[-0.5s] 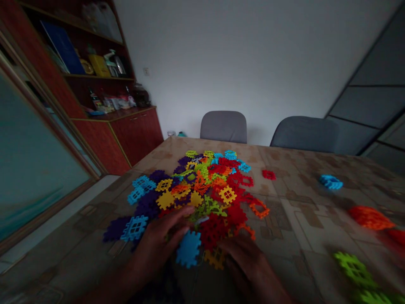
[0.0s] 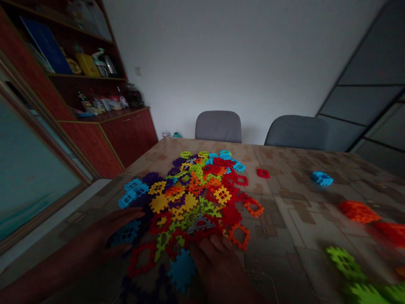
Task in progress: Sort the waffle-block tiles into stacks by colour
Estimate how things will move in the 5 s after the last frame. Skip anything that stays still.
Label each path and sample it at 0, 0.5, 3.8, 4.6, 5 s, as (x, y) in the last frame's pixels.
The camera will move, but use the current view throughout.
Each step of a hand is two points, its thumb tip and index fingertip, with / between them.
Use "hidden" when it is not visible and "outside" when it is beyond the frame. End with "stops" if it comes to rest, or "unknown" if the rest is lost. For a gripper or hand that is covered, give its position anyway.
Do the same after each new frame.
blue window tile: (125, 234) (126, 237) (226, 296) stops
blue window tile: (136, 187) (136, 187) (152, 205) (154, 205) (149, 209)
solid blue tile: (182, 270) (193, 273) (225, 234) stops
left hand: (131, 237)/(144, 214) (133, 236)/(142, 223) (156, 204)/(156, 193) (155, 205)/(157, 192) (151, 198)/(158, 194)
right hand: (180, 299)/(189, 260) (196, 272)/(193, 250) (220, 293)/(213, 277) (227, 291)/(215, 261) (227, 289)/(216, 259)

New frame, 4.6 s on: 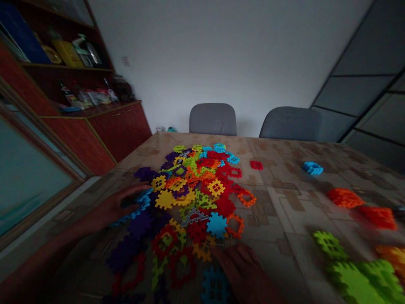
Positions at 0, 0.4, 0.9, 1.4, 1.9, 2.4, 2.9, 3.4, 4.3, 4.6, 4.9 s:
blue window tile: (144, 200) (139, 205) (184, 254) (224, 280) (220, 296) (226, 291) (226, 291) (226, 291) (226, 291) (226, 291) hidden
blue window tile: (123, 220) (123, 220) (123, 220) (123, 220) (123, 220) (123, 220) (123, 220) (123, 220) (154, 236) (166, 242) (232, 285)
left hand: (145, 200)/(149, 187) (141, 193)/(149, 190) (176, 270)/(188, 271) (216, 293)/(230, 299) unknown
right hand: (219, 277)/(207, 251) (219, 276)/(208, 249) (226, 288)/(209, 245) outside/(222, 277) (227, 288)/(224, 272) (241, 303)/(229, 266) (222, 302)/(217, 269) (219, 290)/(217, 271) outside/(224, 267) (238, 293)/(228, 266) (243, 274)/(235, 260)

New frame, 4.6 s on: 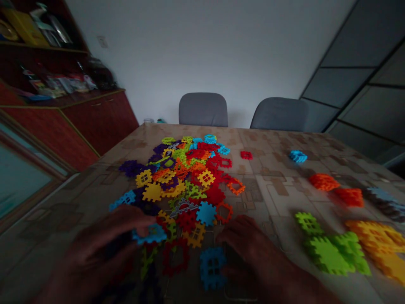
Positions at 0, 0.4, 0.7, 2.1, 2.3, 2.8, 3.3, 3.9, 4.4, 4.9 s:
blue window tile: (149, 233) (220, 266) (215, 267) stops
blue window tile: (123, 201) (123, 201) (123, 201) (120, 200) (119, 199) (173, 219) (178, 260) (187, 249) (205, 258) (216, 258)
left hand: (152, 241)/(160, 236) (215, 274)/(229, 270) (189, 257)/(206, 242) (127, 204)/(132, 189) (129, 198)/(132, 184) (168, 207)/(177, 196) (174, 283)/(198, 237) (180, 260)/(193, 238) (199, 255)/(217, 245) (183, 224)/(199, 216)
right hand: (225, 273)/(216, 250) (230, 255)/(223, 244) (228, 265)/(217, 249) (216, 276)/(211, 251) (217, 273)/(210, 250) (217, 267)/(211, 248) (216, 265)/(210, 243) (216, 281)/(210, 244) (235, 273)/(219, 236) (236, 279)/(220, 244)

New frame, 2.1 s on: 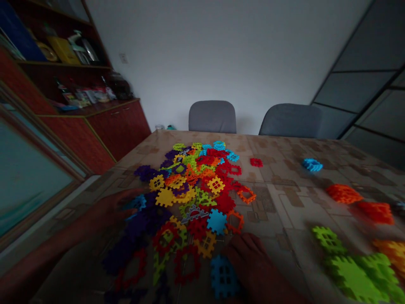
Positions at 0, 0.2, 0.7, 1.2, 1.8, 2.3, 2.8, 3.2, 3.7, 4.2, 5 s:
blue window tile: (135, 203) (135, 202) (185, 225) (189, 268) (198, 257) (217, 268) (229, 269) (224, 273) (231, 279) stops
blue window tile: hidden hidden hidden (186, 224) (186, 224) (186, 224) (186, 224) (182, 226) (181, 225) (191, 239) (225, 260)
left hand: (142, 207)/(146, 193) (144, 201)/(147, 188) (180, 213)/(189, 202) (185, 292)/(209, 246) (192, 268)/(204, 246) (211, 265)/(230, 256) (195, 230)/(211, 224) (172, 241)/(187, 214) (175, 236)/(186, 211) (182, 251)/(191, 222) (210, 261)/(214, 255)
right hand: (227, 290)/(222, 261) (228, 286)/(221, 261) (229, 279)/(222, 258) (227, 277)/(221, 253) (228, 295)/(221, 254) (248, 288)/(231, 246) (249, 295)/(232, 255) (228, 284)/(230, 282) (237, 299)/(226, 267) (234, 292)/(221, 251) (243, 267)/(234, 249)

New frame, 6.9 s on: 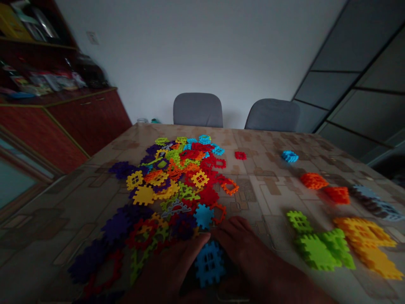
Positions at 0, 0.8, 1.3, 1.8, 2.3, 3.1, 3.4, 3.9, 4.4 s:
left hand: (199, 292)/(205, 237) (205, 295)/(205, 237) (203, 297)/(204, 239) (185, 293)/(193, 242) (193, 296)/(199, 238) (194, 287)/(201, 238) (197, 289)/(202, 237) (209, 282)/(211, 232) (204, 268)/(219, 227)
right hand: (221, 294)/(203, 237) (221, 295)/(202, 240) (218, 287)/(208, 247) (219, 291)/(209, 251) (225, 288)/(214, 248) (217, 299)/(203, 245) (211, 260)/(205, 250) (210, 256)/(204, 246) (216, 258)/(209, 245)

